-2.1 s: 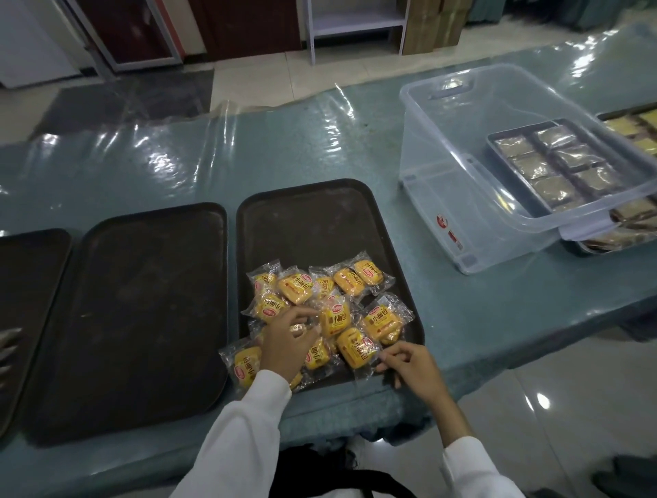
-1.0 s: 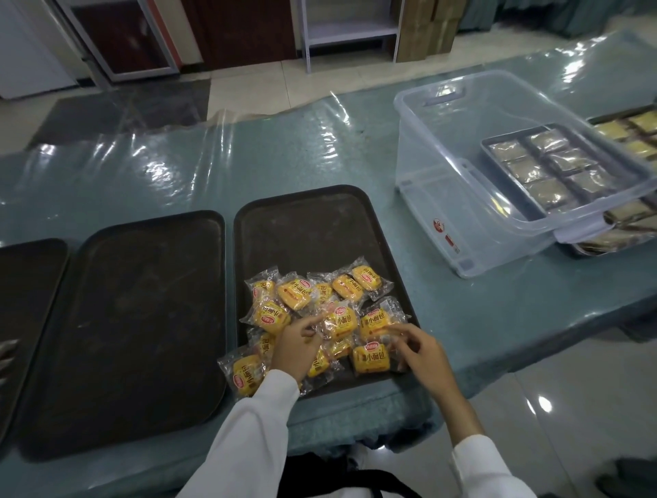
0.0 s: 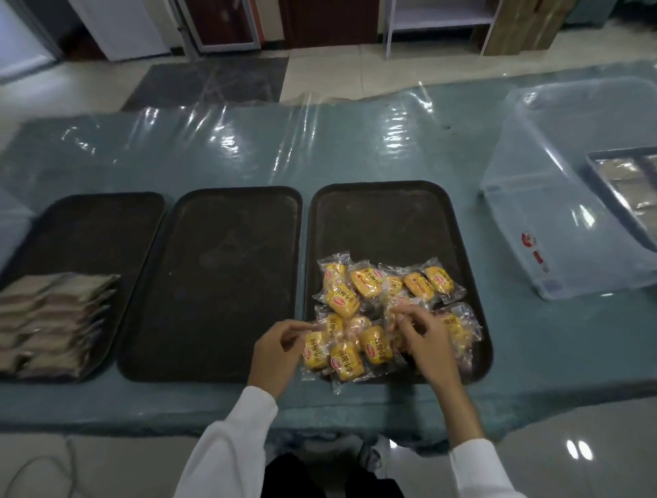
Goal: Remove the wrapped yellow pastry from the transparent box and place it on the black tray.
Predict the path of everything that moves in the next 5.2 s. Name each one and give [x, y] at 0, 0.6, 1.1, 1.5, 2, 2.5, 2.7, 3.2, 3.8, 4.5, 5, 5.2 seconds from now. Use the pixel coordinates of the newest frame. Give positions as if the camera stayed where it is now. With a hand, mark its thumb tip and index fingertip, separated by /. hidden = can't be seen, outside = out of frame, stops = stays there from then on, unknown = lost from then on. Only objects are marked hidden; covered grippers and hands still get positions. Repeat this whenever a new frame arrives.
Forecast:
left hand: [304, 338]/[311, 329] [162, 315]/[168, 307] [102, 302]/[106, 294] [55, 287]/[61, 280] outside outside outside outside outside outside outside outside
right hand: [401, 319]/[392, 312] [243, 304]/[233, 299] [161, 288]/[152, 286] [122, 271]/[113, 270] [43, 286]/[30, 285] outside outside outside outside outside outside outside

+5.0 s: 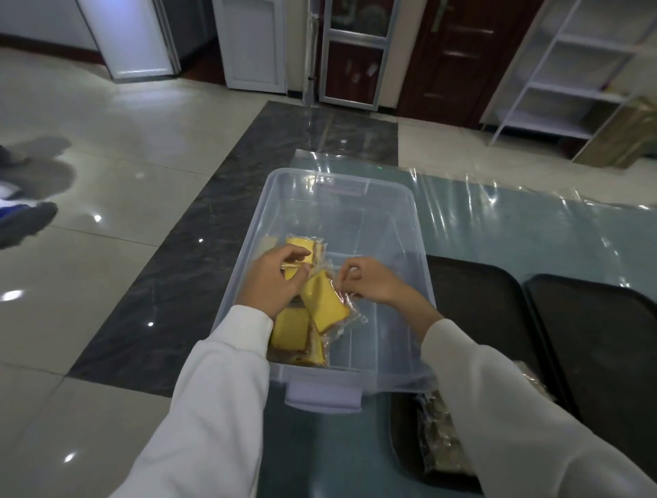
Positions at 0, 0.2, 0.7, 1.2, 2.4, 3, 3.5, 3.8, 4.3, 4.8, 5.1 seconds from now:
wrapped square yellow pastry: [324, 301] [322, 301] [308, 298] [302, 273] [339, 248] [523, 295] outside outside outside outside outside
wrapped square yellow pastry: [301, 249] [301, 249] [301, 249] [301, 249] [397, 220] [566, 305] outside outside outside outside outside
left hand: [308, 264]/[309, 251] [315, 263]/[307, 244] [304, 269]/[303, 268] [290, 259]/[292, 255] [307, 228]/[308, 230] [479, 263]/[486, 263] [623, 373]/[629, 372] [631, 383]/[636, 384] [637, 384]/[637, 384] outside outside
right hand: [337, 288]/[342, 286] [335, 280]/[340, 280] [319, 278]/[323, 274] [324, 261]/[325, 266] [422, 226]/[425, 231] [610, 331]/[606, 336] outside outside outside outside outside

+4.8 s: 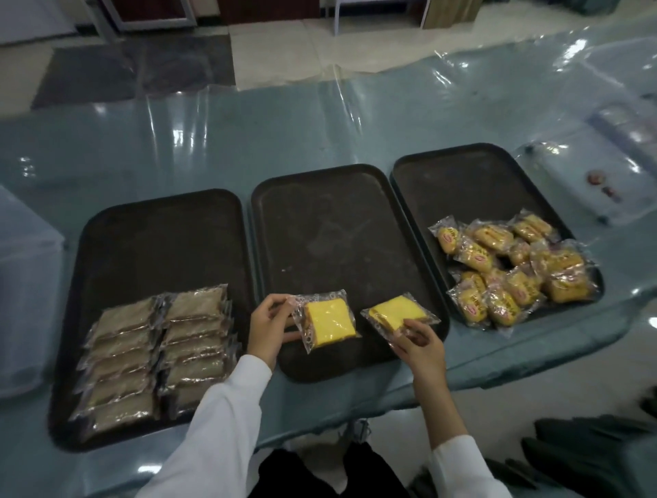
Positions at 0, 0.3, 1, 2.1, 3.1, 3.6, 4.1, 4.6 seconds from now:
wrapped square yellow pastry: [330, 321] [340, 331] [335, 331] [342, 345] [342, 347] [319, 351] stops
wrapped square yellow pastry: [398, 315] [397, 323] [394, 323] stops
left hand: [292, 303]/[295, 304] [305, 315]/[307, 315] [336, 342]/[316, 309] [355, 359]/[350, 328] [332, 355]/[334, 341] [243, 355]/[251, 344] [149, 351]/[160, 342] [39, 324]/[52, 312]
right hand: [393, 336]/[401, 325] [395, 351]/[394, 341] [398, 327]/[396, 307] [387, 347]/[392, 308] [376, 333]/[378, 310] [301, 316]/[295, 311] [208, 344]/[197, 342] [133, 306]/[124, 303]

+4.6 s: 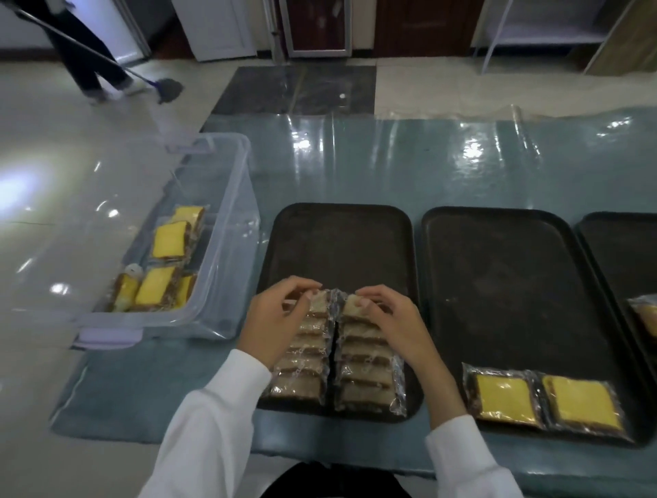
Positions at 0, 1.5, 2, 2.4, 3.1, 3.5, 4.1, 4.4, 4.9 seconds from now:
wrapped square yellow pastry: [169, 240] [169, 240] [171, 239] [164, 227] [115, 213] [108, 214] [121, 223] [117, 223] [111, 207]
wrapped square yellow pastry: [187, 217] [187, 217] [187, 217] [187, 217] [187, 217] [187, 217] [185, 217] [185, 206] [175, 164]
left hand: [309, 294]/[322, 288] [92, 206]/[97, 201] [100, 208]/[107, 203] [104, 210]/[110, 204] [97, 207]/[95, 189] [100, 213]/[104, 197] [113, 227]/[117, 205] [109, 226]/[113, 205] [99, 203]/[92, 177]
right hand: [362, 300]/[355, 294] [158, 233]/[171, 233] [178, 244]/[182, 251] [182, 226]/[181, 226] [143, 215]/[144, 217] [191, 224]/[189, 226] [188, 222]/[191, 225] [187, 208]/[192, 209] [176, 166]/[185, 171]

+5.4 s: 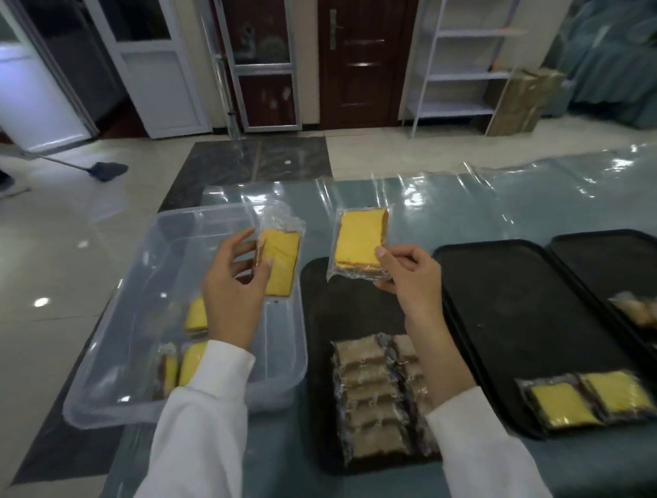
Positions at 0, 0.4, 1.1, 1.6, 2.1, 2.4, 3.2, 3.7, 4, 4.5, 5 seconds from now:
wrapped square yellow pastry: [278, 262] [438, 308] [537, 346] [571, 368] [573, 380] [565, 377] [553, 378] [551, 378] [557, 379] [550, 379] [550, 379]
wrapped square yellow pastry: [360, 239] [489, 299] [570, 346] [634, 376] [631, 381] [626, 382] [598, 377] [595, 377] [603, 376] [612, 376] [612, 376]
left hand: [271, 259]/[253, 230] [411, 297]/[403, 275] [511, 336]/[515, 320] [552, 359]/[556, 345] [549, 367]/[569, 359] [584, 393]/[552, 367] [572, 401]/[553, 371] [573, 401]/[554, 373] [580, 395]/[555, 370] [542, 390]/[543, 377] [460, 372]/[468, 361]
right hand: [380, 250]/[386, 255] [494, 309]/[496, 314] [576, 362]/[578, 360] [638, 393]/[642, 395] [644, 401]/[639, 417] [648, 385]/[642, 380] [610, 394]/[596, 370] [612, 394]/[597, 369] [624, 371]/[612, 354] [585, 361]/[573, 348] [503, 374]/[495, 369]

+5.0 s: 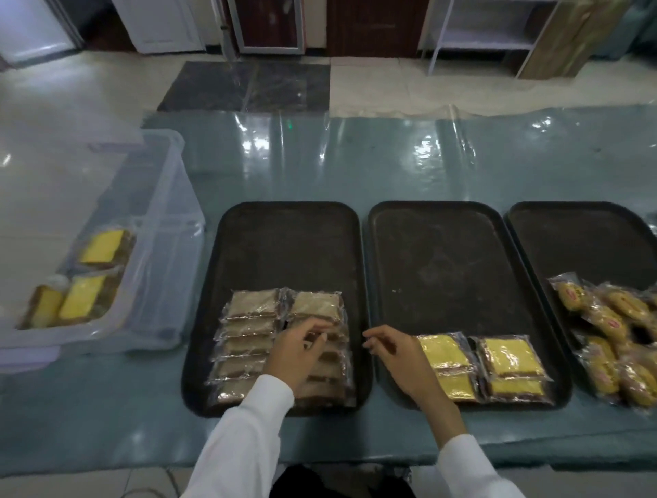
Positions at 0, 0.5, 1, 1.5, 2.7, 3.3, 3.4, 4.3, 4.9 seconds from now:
wrapped square yellow pastry: [82, 297] [82, 297] [82, 297] [82, 297] [82, 297] [79, 242] [70, 234] [25, 220] [33, 223]
left hand: [323, 336]/[334, 327] [268, 320]/[277, 314] [192, 295]/[200, 285] [55, 266]/[58, 255] outside/[7, 209] [3, 215]/[3, 224] [4, 217]/[2, 222] outside outside
right hand: [374, 343]/[366, 337] [338, 335]/[330, 331] [286, 307]/[276, 301] [141, 261]/[130, 256] [96, 276]/[101, 280] [82, 221]/[80, 220] [67, 210]/[68, 210] [102, 263]/[111, 268] [89, 284]/[102, 284]

